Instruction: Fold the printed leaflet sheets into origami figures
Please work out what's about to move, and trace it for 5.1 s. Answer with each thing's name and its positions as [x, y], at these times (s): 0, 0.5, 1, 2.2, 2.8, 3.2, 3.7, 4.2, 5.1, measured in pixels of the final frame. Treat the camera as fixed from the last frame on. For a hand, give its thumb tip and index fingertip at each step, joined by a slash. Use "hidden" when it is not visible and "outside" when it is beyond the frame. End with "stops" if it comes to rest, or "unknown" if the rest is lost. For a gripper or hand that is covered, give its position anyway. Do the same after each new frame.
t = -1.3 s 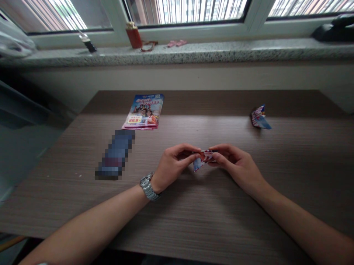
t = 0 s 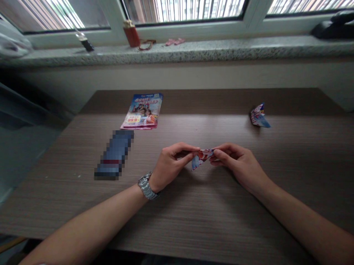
folded printed leaflet origami: [201, 157] [201, 158] [202, 160] [203, 160] [204, 162] [205, 158] [205, 157] [203, 153] [197, 145]
left hand: [197, 155]/[199, 151] [197, 155]/[201, 152] [199, 156]/[201, 152] [201, 158]/[201, 154] [201, 158]/[201, 155] [200, 155]/[197, 156] [201, 155]/[198, 156] [199, 152]/[196, 154] [194, 147]/[190, 148]
right hand: [215, 152]/[212, 153] [214, 152]/[212, 155] [210, 156]/[206, 158] [206, 159]/[205, 163] [207, 161]/[209, 168] [206, 160]/[201, 161] [205, 162]/[205, 170] [202, 166]/[198, 169] [206, 160]/[203, 161]

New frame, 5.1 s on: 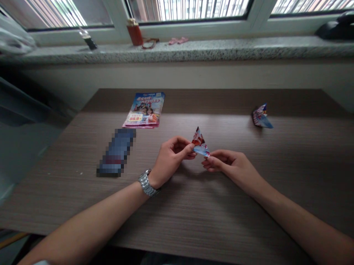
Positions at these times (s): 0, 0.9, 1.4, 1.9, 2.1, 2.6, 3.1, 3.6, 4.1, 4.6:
folded printed leaflet origami: [200, 144] [200, 145] [203, 153] [204, 156] [205, 157] [206, 158] [205, 157] [204, 158] [203, 161] [202, 161]
left hand: [196, 147]/[192, 148] [200, 151]/[196, 147] [202, 158]/[196, 133] [203, 156]/[204, 151] [204, 158]/[203, 152] [206, 161]/[204, 155] [203, 159]/[202, 153] [202, 159]/[203, 154] [206, 161]/[205, 157] [204, 158]/[203, 158]
right hand: [208, 159]/[204, 160] [215, 151]/[212, 154] [214, 155]/[213, 158] [215, 154]/[213, 155] [216, 154]/[215, 153] [218, 154]/[217, 154] [215, 154]/[214, 155] [214, 155]/[210, 155] [210, 160]/[207, 161] [212, 161]/[203, 160]

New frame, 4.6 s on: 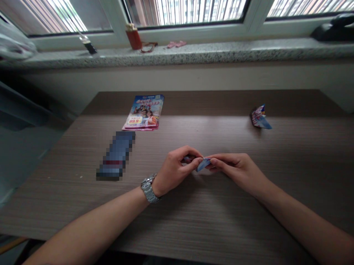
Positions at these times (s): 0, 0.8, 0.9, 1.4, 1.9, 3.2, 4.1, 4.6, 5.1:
left hand: [203, 160]/[202, 160] [205, 164]/[204, 165] [205, 163]/[205, 164] [203, 161]/[203, 158] [206, 163]/[204, 162] [200, 159]/[201, 158] [201, 158]/[201, 147] [205, 162]/[201, 157] [206, 161]/[203, 153]
right hand: [211, 163]/[203, 162] [210, 166]/[206, 169] [211, 166]/[205, 168] [214, 165]/[206, 164] [211, 165]/[205, 165] [212, 164]/[206, 163] [209, 163]/[206, 162] [208, 164]/[204, 155] [207, 165]/[204, 155]

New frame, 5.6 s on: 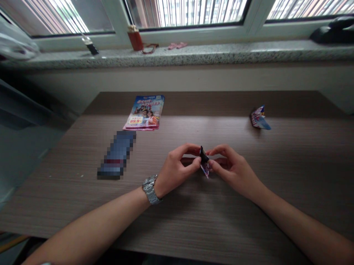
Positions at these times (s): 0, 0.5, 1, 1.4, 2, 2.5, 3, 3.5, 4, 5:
folded printed leaflet origami: [204, 161] [203, 162] [204, 160] [204, 158] [203, 160] [203, 165] [202, 165] [204, 168] [205, 164] [204, 163]
left hand: [201, 159]/[203, 152] [199, 159]/[202, 153] [198, 161]/[205, 159] [204, 169]/[202, 165] [204, 166]/[204, 150] [206, 161]/[205, 158] [203, 157]/[200, 158] [206, 163]/[202, 162] [204, 158]/[201, 161] [203, 159]/[199, 161]
right hand: [209, 163]/[209, 156] [213, 169]/[203, 164] [211, 168]/[206, 165] [211, 168]/[208, 165] [207, 164]/[208, 158] [206, 165]/[206, 162] [205, 165]/[203, 165] [208, 164]/[207, 170] [208, 160]/[207, 167] [208, 163]/[204, 169]

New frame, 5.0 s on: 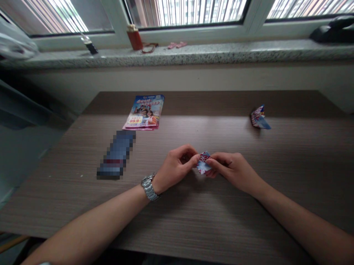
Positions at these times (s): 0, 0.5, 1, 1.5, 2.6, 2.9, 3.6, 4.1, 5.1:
left hand: [203, 158]/[199, 161] [203, 157]/[201, 161] [204, 160]/[199, 159] [204, 161]/[200, 160] [208, 168]/[204, 164] [204, 162]/[203, 161] [203, 162]/[202, 163] [198, 153]/[193, 151] [198, 164]/[198, 159]
right hand: [207, 162]/[204, 168] [205, 162]/[205, 170] [207, 161]/[206, 163] [206, 165]/[204, 169] [209, 160]/[207, 164] [209, 162]/[208, 165] [210, 163]/[204, 161] [214, 153]/[209, 151] [214, 165]/[206, 161]

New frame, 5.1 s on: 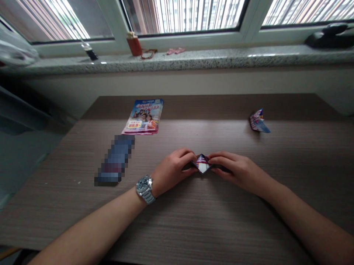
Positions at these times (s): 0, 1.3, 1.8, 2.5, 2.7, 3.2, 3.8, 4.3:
folded printed leaflet origami: [202, 163] [203, 160] [204, 164] [204, 164] [203, 165] [202, 165] [206, 154] [202, 150]
left hand: [198, 170]/[198, 164] [195, 167]/[190, 165] [199, 171]/[201, 166] [199, 169]/[202, 163] [200, 168]/[201, 166] [201, 164]/[200, 165] [204, 174]/[209, 155] [204, 173]/[206, 151]
right hand: [215, 170]/[206, 166] [216, 168]/[217, 167] [213, 171]/[205, 169] [210, 169]/[209, 163] [209, 168]/[207, 166] [209, 168]/[205, 163] [213, 155]/[209, 151] [207, 166]/[202, 148]

